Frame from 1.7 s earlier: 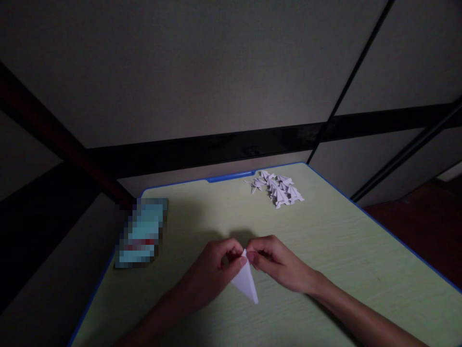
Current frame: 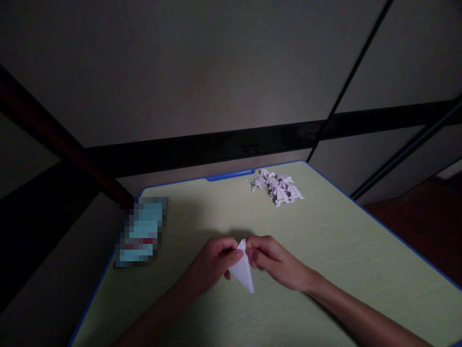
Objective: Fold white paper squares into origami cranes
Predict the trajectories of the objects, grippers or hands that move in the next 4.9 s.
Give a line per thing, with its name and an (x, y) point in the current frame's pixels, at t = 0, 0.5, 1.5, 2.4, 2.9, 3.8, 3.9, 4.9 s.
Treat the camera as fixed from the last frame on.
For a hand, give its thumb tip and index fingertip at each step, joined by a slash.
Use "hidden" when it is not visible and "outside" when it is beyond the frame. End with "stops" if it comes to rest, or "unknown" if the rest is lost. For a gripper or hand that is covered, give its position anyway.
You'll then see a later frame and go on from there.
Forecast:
white folded paper square: (243, 268) (247, 272) (245, 266) (242, 258) (238, 254) (238, 253) (238, 253) (236, 250)
left hand: (244, 254)/(241, 264) (245, 255)/(242, 270) (242, 250)/(238, 266) (247, 254)/(243, 266) (245, 251)/(239, 264) (243, 255)/(239, 265) (243, 254)/(239, 264) (246, 262)/(242, 274)
right hand: (248, 254)/(255, 265) (247, 252)/(259, 266) (246, 253)/(256, 264) (247, 255)/(256, 268) (245, 254)/(251, 268) (244, 252)/(248, 265) (244, 256)/(250, 267) (243, 259)/(246, 279)

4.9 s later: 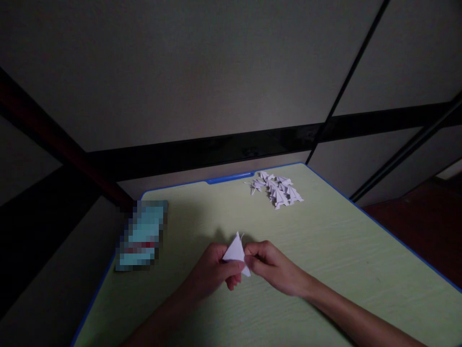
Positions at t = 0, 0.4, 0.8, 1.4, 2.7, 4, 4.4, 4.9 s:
white folded paper square: (236, 254) (234, 250) (236, 252) (236, 251) (233, 248) (241, 248) (230, 244) (238, 268)
left hand: (246, 266)/(242, 278) (242, 258)/(238, 269) (241, 259)/(241, 268) (246, 268)/(245, 280) (242, 262)/(242, 274) (246, 253)/(243, 238) (230, 237)/(231, 239) (243, 259)/(245, 256)
right hand: (243, 262)/(245, 282) (246, 260)/(254, 272) (246, 257)/(250, 267) (248, 269)/(252, 281) (242, 259)/(248, 269) (247, 254)/(254, 257) (246, 248)/(250, 254) (234, 295)/(251, 287)

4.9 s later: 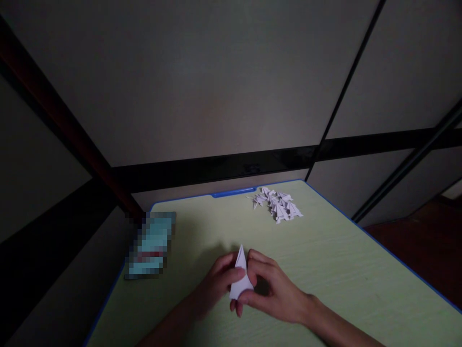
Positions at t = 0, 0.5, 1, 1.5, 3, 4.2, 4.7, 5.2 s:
white folded paper square: (241, 277) (248, 279) (252, 263) (247, 270) (244, 277) (248, 274) (246, 270) (245, 278)
left hand: (246, 268)/(247, 267) (246, 270)/(250, 275) (244, 259)/(249, 265) (241, 254)/(240, 260) (250, 269)/(246, 275) (244, 264)/(243, 257) (239, 255)/(241, 245) (243, 255)/(242, 253)
right hand: (237, 302)/(254, 296) (239, 321)/(258, 289) (257, 244)/(253, 256) (249, 254)/(254, 266) (251, 249)/(259, 271) (259, 238)/(263, 245) (249, 251)/(247, 256) (250, 250)/(252, 261)

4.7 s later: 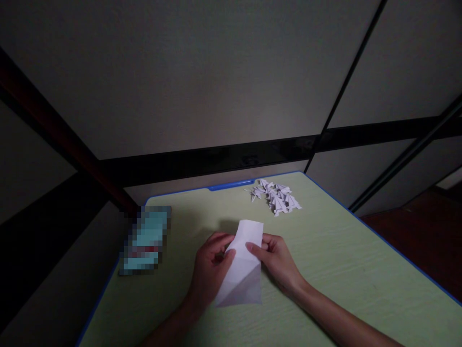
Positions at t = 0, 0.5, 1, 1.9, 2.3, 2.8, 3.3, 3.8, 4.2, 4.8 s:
white folded paper square: (243, 265) (242, 273) (243, 283) (242, 274) (241, 277) (245, 288) (246, 282) (241, 276) (246, 284) (247, 291)
left hand: (235, 250)/(237, 239) (240, 250)/(239, 247) (240, 252)/(240, 258) (235, 253)/(250, 254) (232, 256)/(251, 255) (241, 266)/(252, 263) (239, 256)/(244, 259) (237, 251)/(231, 270) (239, 253)/(238, 267) (241, 257)/(244, 269)
right hand: (246, 246)/(244, 250) (247, 245)/(249, 255) (239, 255)/(246, 255) (249, 261)/(244, 252) (260, 254)/(246, 251) (248, 248)/(252, 247) (251, 243)/(253, 249) (250, 244)/(248, 250) (253, 251)/(249, 248) (251, 263)/(242, 261)

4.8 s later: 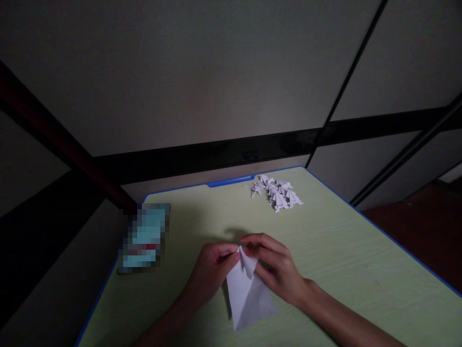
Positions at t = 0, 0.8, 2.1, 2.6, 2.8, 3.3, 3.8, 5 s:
white folded paper square: (248, 288) (246, 298) (241, 279) (240, 281) (234, 282) stops
left hand: (241, 254)/(244, 266) (242, 252)/(244, 268) (238, 245)/(236, 255) (239, 254)/(239, 261) (237, 251)/(235, 266) (239, 256)/(241, 268) (244, 271)/(240, 265) (239, 255)/(236, 250)
right hand: (251, 260)/(242, 259) (252, 259)/(246, 260) (241, 247)/(245, 245) (241, 248)/(245, 247) (238, 254)/(240, 256) (243, 261)/(245, 264) (243, 262)/(244, 254) (237, 263)/(241, 255)

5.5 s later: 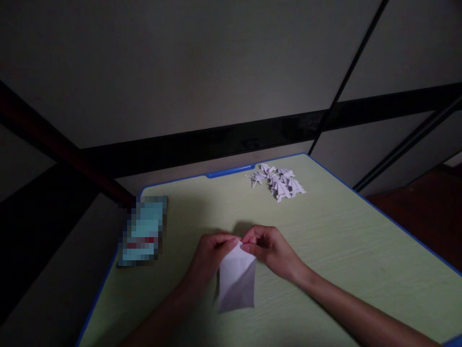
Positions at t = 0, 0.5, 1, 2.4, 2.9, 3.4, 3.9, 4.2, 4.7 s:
white folded paper square: (237, 278) (241, 281) (227, 227) (249, 259) (247, 260) (247, 259) (248, 259) (249, 252) (247, 252)
left hand: (240, 242)/(243, 247) (240, 243)/(240, 259) (210, 221)/(207, 225) (244, 249)/(247, 251) (241, 245)/(244, 257) (241, 247)/(243, 259) (239, 245)/(241, 258) (244, 245)/(248, 241) (236, 243)/(243, 239)
right hand: (238, 248)/(244, 250) (244, 245)/(247, 253) (251, 246)/(242, 236) (251, 240)/(253, 244) (248, 243)/(240, 248) (250, 240)/(247, 246) (248, 247)/(241, 243) (246, 237)/(249, 236) (253, 249)/(235, 246)

